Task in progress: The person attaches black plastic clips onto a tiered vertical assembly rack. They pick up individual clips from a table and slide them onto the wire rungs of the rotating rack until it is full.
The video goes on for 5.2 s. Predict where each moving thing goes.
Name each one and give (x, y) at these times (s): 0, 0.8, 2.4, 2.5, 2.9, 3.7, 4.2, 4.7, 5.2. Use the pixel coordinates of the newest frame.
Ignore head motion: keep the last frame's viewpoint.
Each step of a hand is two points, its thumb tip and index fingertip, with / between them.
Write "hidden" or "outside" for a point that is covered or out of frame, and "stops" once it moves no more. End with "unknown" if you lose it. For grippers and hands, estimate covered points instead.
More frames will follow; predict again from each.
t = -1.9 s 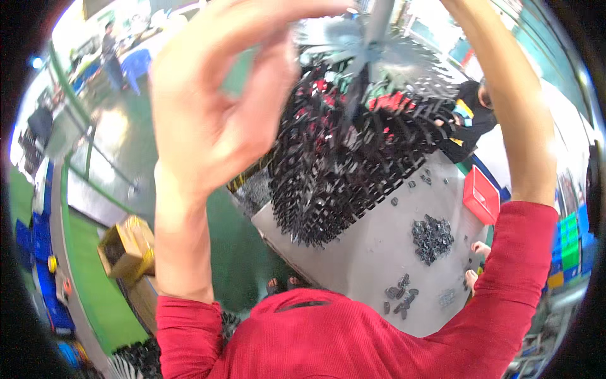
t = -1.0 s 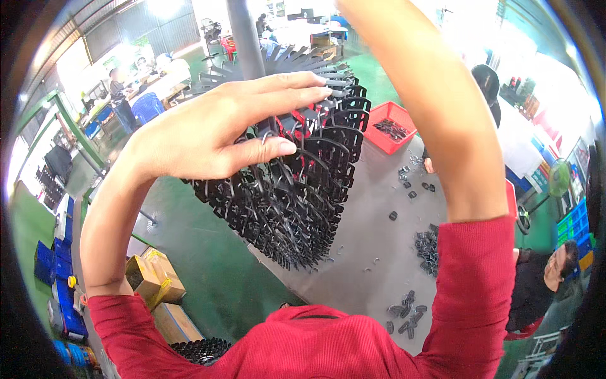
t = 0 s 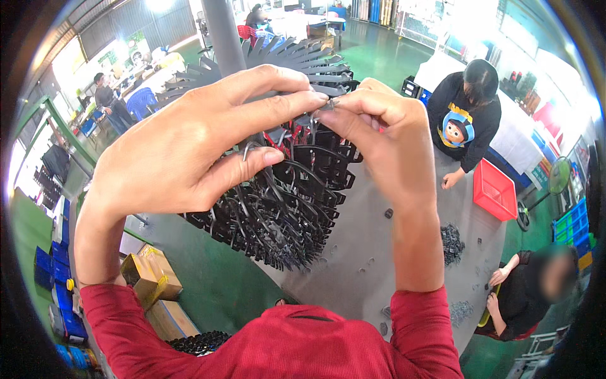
round metal rack hung with black clips: (267, 175) (267, 181) hidden hidden (291, 178) (284, 166) (287, 160) (301, 157) (299, 156)
chain of black clips: (336, 180) (343, 185) (408, 165) (412, 186) hidden hidden hidden hidden hidden
chain of black clips: hidden hidden hidden hidden (351, 170) (350, 169) (369, 176) (423, 168) (418, 173)
right hand: (326, 114)/(332, 112) (342, 124)/(340, 121) (444, 123)/(443, 119) (428, 133)/(429, 123) (360, 113)/(350, 95) (343, 111)/(332, 102) (384, 104)/(375, 100) (428, 80)/(426, 79) (409, 135)/(408, 128)

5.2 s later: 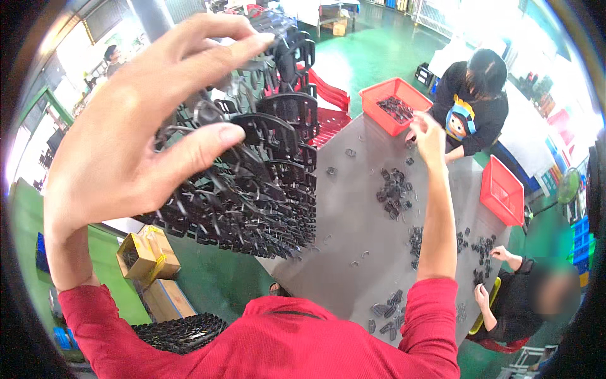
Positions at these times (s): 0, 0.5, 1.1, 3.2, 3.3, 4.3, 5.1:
round metal rack hung with black clips: (227, 161) (189, 178) (206, 170) (180, 166) (180, 166) (230, 141) (239, 143)
chain of black clips: hidden hidden hidden (263, 167) (263, 167) (382, 138) (394, 169)
left hand: (219, 138)/(248, 42) (207, 189)/(246, 79) (207, 171)/(253, 78) (194, 158)/(227, 71) (194, 158)/(227, 70) (186, 108)/(208, 35) (196, 148)/(206, 22)
right hand: (410, 125)/(411, 116) (279, 100)/(270, 85) (300, 86)/(290, 77) (268, 82)/(258, 72) (268, 81)/(258, 72) (415, 58)/(416, 57) (416, 105)/(416, 93)

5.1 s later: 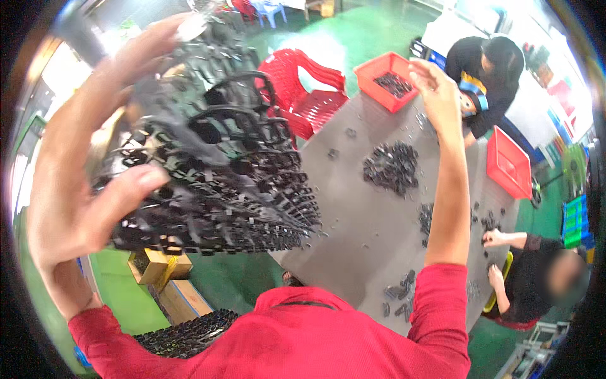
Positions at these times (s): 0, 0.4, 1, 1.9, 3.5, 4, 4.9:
round metal rack hung with black clips: (208, 156) (156, 183) (180, 190) (227, 177) (195, 190) (226, 163) (195, 179)
chain of black clips: hidden (251, 162) (274, 174) (403, 124) hidden hidden hidden
chain of black clips: hidden hidden hidden hidden (260, 193) (399, 158) (399, 180)
left hand: (160, 175)/(154, 29) (159, 166)/(170, 59) (177, 164)/(207, 71) (188, 144)/(179, 41) (187, 150)/(227, 63) (164, 107)/(173, 36) (168, 156)/(191, 42)
right hand: (413, 80)/(412, 67) (230, 67)/(220, 49) (258, 70)/(247, 67) (435, 43)/(435, 41) (281, 57)/(266, 56) (420, 53)/(414, 49) (388, 52)/(381, 34)

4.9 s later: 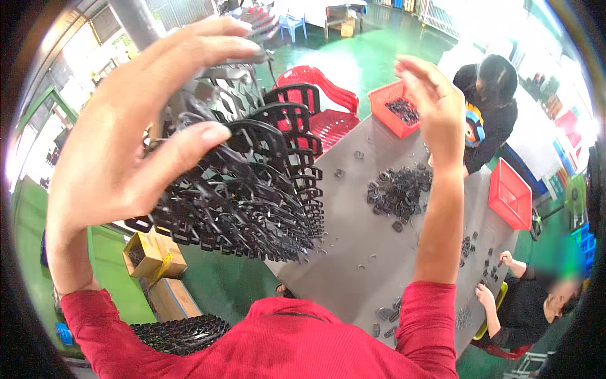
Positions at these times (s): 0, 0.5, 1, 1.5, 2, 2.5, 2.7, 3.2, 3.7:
round metal rack hung with black clips: (227, 166) (242, 195) (259, 196) (245, 176) (211, 174) (215, 167) (216, 168) (215, 177) (216, 176)
chain of black clips: hidden hidden hidden (319, 179) (308, 172) (314, 168) (311, 170) (325, 177) (314, 181)
left hand: (207, 140)/(241, 46) (169, 123)/(199, 61) (184, 125)/(214, 61) (213, 150)/(270, 70) (223, 182)/(273, 92) (224, 173)/(274, 87) (223, 173)/(280, 85) (206, 192)/(274, 105) (202, 183)/(267, 99)
right hand: (405, 79)/(400, 62) (242, 83)/(235, 81) (256, 85)/(256, 83) (297, 86)/(282, 81) (307, 104)/(295, 96) (313, 98)/(302, 90) (315, 99)/(304, 88) (316, 86)/(293, 133) (321, 93)/(295, 125)

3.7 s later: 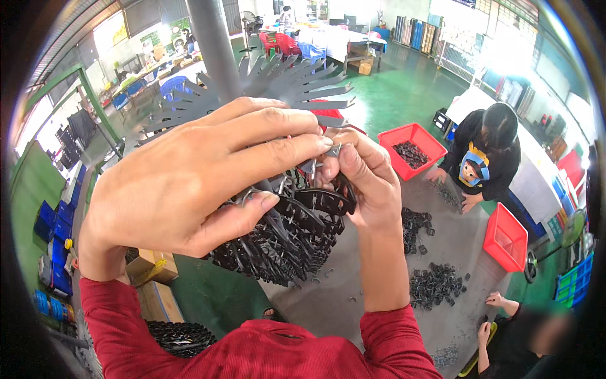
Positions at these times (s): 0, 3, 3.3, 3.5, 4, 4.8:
round metal rack hung with black clips: (265, 194) hidden (312, 204) (265, 211) (243, 224) (273, 203)
chain of black clips: hidden hidden hidden hidden (329, 220) (340, 214)
right hand: (352, 143)/(327, 164) (418, 302)/(425, 293) (422, 263)/(430, 250) (401, 201)/(405, 179) (329, 153)/(320, 154) (343, 155)/(338, 138)

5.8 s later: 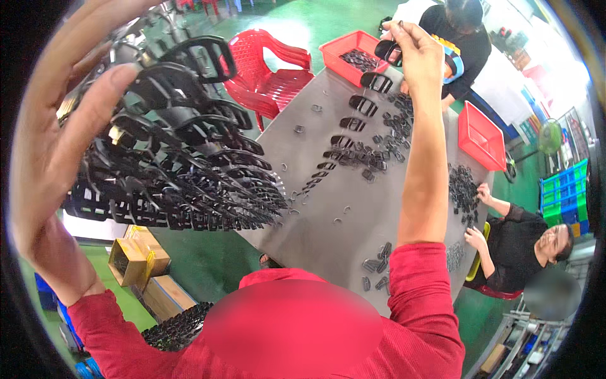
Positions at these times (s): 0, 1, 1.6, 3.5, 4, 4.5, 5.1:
round metal rack hung with black clips: (166, 142) (114, 162) (124, 166) (158, 130) (166, 128) (173, 126) (124, 148)
chain of black clips: hidden (229, 101) (264, 94) (259, 115) (329, 116) (394, 117) hidden
left hand: (120, 69)/outside (133, 77)/(154, 15) (153, 75)/(156, 55) (131, 81)/outside unknown
right hand: (392, 27)/(386, 25) (223, 23)/(213, 11) (257, 11)/(252, 3) outside/(253, 30) (368, 14)/(354, 26) (405, 68)/(414, 66) (213, 19)/(208, 15)

